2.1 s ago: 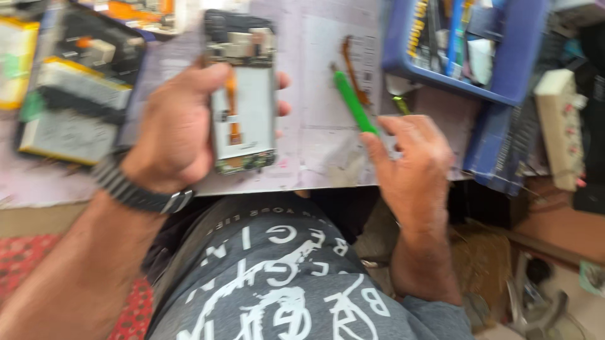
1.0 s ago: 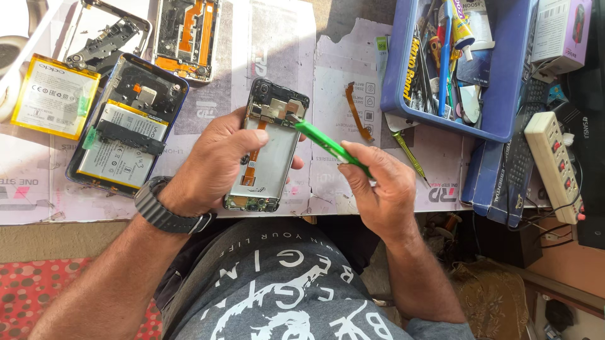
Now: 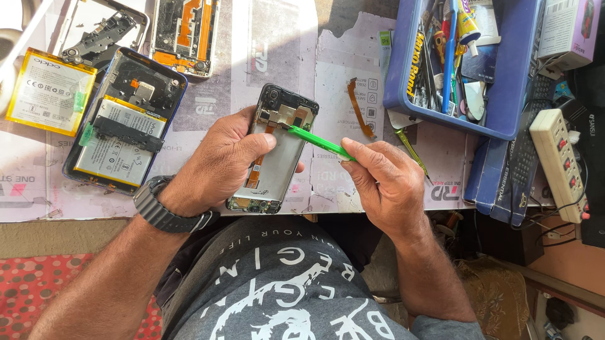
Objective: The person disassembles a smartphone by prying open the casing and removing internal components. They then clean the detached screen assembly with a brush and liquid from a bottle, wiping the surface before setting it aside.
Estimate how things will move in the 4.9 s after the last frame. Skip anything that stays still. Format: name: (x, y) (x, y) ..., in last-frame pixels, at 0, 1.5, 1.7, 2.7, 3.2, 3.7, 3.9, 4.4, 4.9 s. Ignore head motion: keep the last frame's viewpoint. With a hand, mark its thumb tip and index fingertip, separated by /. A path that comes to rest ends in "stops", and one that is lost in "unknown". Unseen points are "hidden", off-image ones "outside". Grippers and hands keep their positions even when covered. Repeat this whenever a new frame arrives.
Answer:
phone mid-frame chassis: (275, 151) (272, 146) (274, 143) (268, 141) (265, 133) (257, 118) (254, 113) (260, 116) (265, 104)
green utility knife: (321, 143) (350, 146) (353, 146) (368, 145) stops
left hand: (270, 139)/(292, 128) (265, 131)/(289, 122) (275, 131)/(291, 120) (251, 109)/(289, 121) (247, 103)/(288, 112) (215, 87)/(269, 79) (218, 98)/(253, 68) (245, 127)/(253, 65) (259, 138)/(259, 62)
right hand: (342, 162)/(345, 141) (358, 162)/(369, 142) (292, 163)/(299, 130) (267, 146)/(274, 135) (273, 195)/(284, 185) (254, 200)/(291, 140) (249, 190)/(286, 136) (253, 190)/(288, 137) (267, 190)/(291, 137)

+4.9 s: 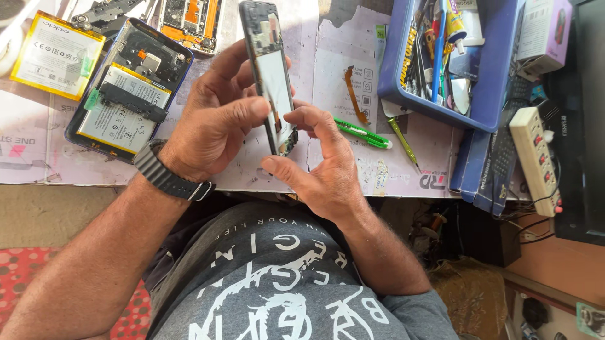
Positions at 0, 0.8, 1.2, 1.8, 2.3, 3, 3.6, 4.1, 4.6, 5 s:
phone mid-frame chassis: (269, 79) (284, 84) (288, 86) (289, 86) (299, 81) (295, 82) (306, 82) (323, 86) (331, 74) (327, 65)
phone screen panel with orange flex cable: hidden (267, 83) (269, 85) (274, 93) (275, 87) (269, 88) (268, 89) (265, 91) (260, 82) (252, 80)
left hand: (264, 108)/(265, 39) (272, 131)/(273, 42) (274, 129)/(274, 45) (273, 130)/(277, 53) (269, 112)/(276, 53) (268, 100)/(276, 73) (261, 99)/(272, 80) (258, 97)/(271, 81) (254, 87)/(264, 74) (209, 61)/(240, 51)
right hand: (266, 164)/(291, 114) (277, 172)/(288, 134) (289, 169)/(300, 120) (315, 163)/(319, 122) (318, 158)/(327, 116) (299, 163)/(319, 110) (327, 161)/(330, 104) (343, 160)/(340, 103) (355, 155)/(343, 105) (370, 111)/(329, 80)

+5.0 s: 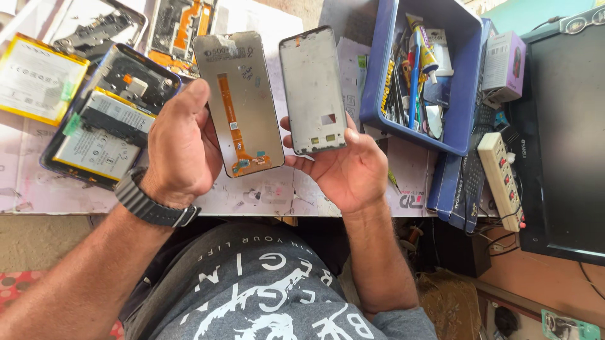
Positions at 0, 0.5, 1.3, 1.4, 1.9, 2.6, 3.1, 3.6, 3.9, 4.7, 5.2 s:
phone mid-frame chassis: (313, 91) (302, 80) (282, 86) (282, 89) (289, 89) stops
phone screen panel with orange flex cable: (239, 102) (231, 102) (232, 108) (234, 105) (237, 109) (245, 114) (240, 116) (265, 124) (261, 125) (251, 113) (256, 113)
left hand: (196, 84)/(227, 74) (184, 87)/(225, 79) (185, 89)/(228, 84) (187, 92)/(228, 86) (194, 96)/(227, 86) (223, 98)/(271, 110) (212, 98)/(264, 106) (234, 126)/(278, 154) (230, 124)/(280, 144) (225, 138)/(275, 132) (228, 136)/(277, 133)
right hand: (353, 132)/(313, 102) (334, 106)/(304, 87) (308, 131)/(294, 107) (309, 131)/(296, 110) (292, 157)/(287, 130) (289, 155)/(299, 141) (281, 164)/(289, 153) (264, 149)/(274, 134) (273, 168)/(283, 156) (279, 246)/(276, 233) (269, 216)/(274, 199)

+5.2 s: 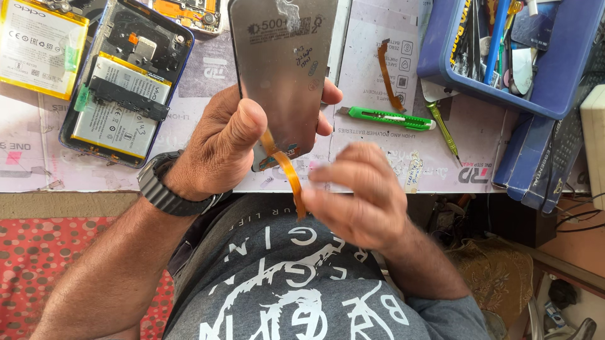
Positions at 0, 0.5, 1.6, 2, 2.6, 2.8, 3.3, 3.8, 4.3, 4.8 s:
phone screen panel with orange flex cable: (284, 80) (287, 80) (275, 89) (271, 88) (274, 87) (273, 91) (269, 82) (272, 81) (281, 90) (287, 102)
left hand: (244, 118)/(312, 104) (246, 120)/(312, 94) (267, 98)/(312, 88) (247, 74)/(305, 72) (248, 71)/(308, 80) (249, 71)/(309, 80) (266, 93)/(302, 76) (288, 121)/(311, 88) (297, 130)/(319, 97) (277, 114)/(318, 96)
right hand: (299, 203)/(305, 189) (271, 166)/(276, 141) (299, 162)/(307, 146) (280, 175)/(285, 164) (286, 175)/(291, 166) (284, 178)/(289, 164) (298, 165)/(310, 150) (331, 135)/(340, 108) (329, 134)/(342, 106) (341, 131)/(352, 106)

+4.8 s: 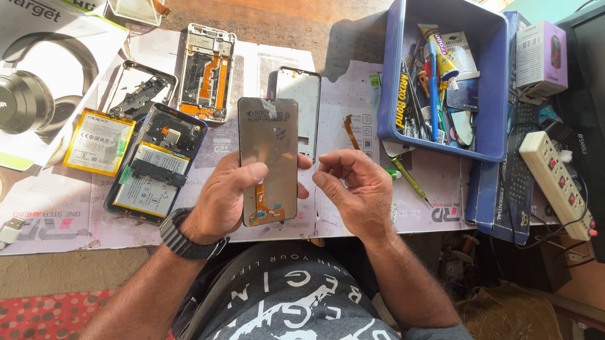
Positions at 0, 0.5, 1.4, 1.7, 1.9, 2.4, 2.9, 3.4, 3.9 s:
phone screen panel with orange flex cable: (268, 161) (286, 178) (286, 184) (286, 183) (284, 183) (284, 183) (271, 179) (264, 164) (259, 168)
left hand: (260, 168)/(293, 155) (282, 203)/(309, 177) (274, 208)/(307, 188) (275, 206)/(307, 183) (275, 205)/(306, 183) (276, 198)/(304, 177) (268, 191)/(296, 175) (263, 183)/(287, 166) (256, 180)/(283, 169)
right hand: (318, 179)/(323, 160) (314, 154)/(310, 128) (319, 137)/(309, 143) (323, 118)/(307, 137) (324, 128)/(307, 139) (388, 94)/(335, 111) (444, 150)/(417, 163) (381, 200)/(372, 200) (396, 177)/(402, 174)

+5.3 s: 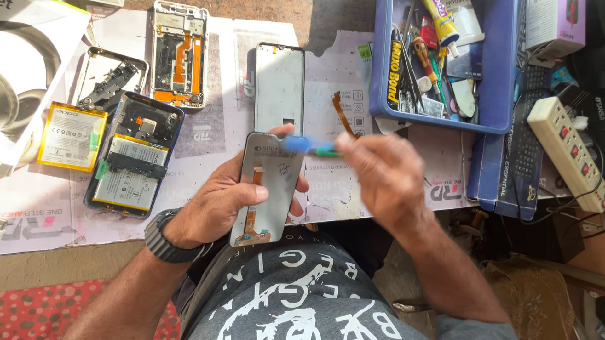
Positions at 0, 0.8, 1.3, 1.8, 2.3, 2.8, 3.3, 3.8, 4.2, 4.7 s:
phone screen panel with orange flex cable: (267, 189) (276, 189) (277, 190) (278, 190) (275, 190) (271, 184) (270, 183) (263, 180) (256, 172) (252, 167)
blue toothbrush: (326, 146) (338, 130) (339, 139) (327, 138) (338, 140) (336, 133) (308, 148) (298, 145) (282, 147) (262, 178)
left hand: (260, 194)/(288, 133) (271, 195)/(293, 138) (272, 198)/(297, 139) (272, 198)/(297, 139) (269, 195)/(296, 139) (267, 187)/(292, 134) (263, 185)/(290, 135) (235, 162)/(291, 148) (200, 147)/(289, 153) (187, 141)/(287, 158)
right hand: (347, 154)/(340, 133) (354, 146)/(354, 129) (354, 158)/(354, 139) (347, 157)/(349, 137) (359, 155)/(356, 138) (352, 150)/(350, 131) (326, 156)/(321, 135) (325, 153)/(315, 136) (314, 150)/(292, 142) (292, 171)/(271, 167)

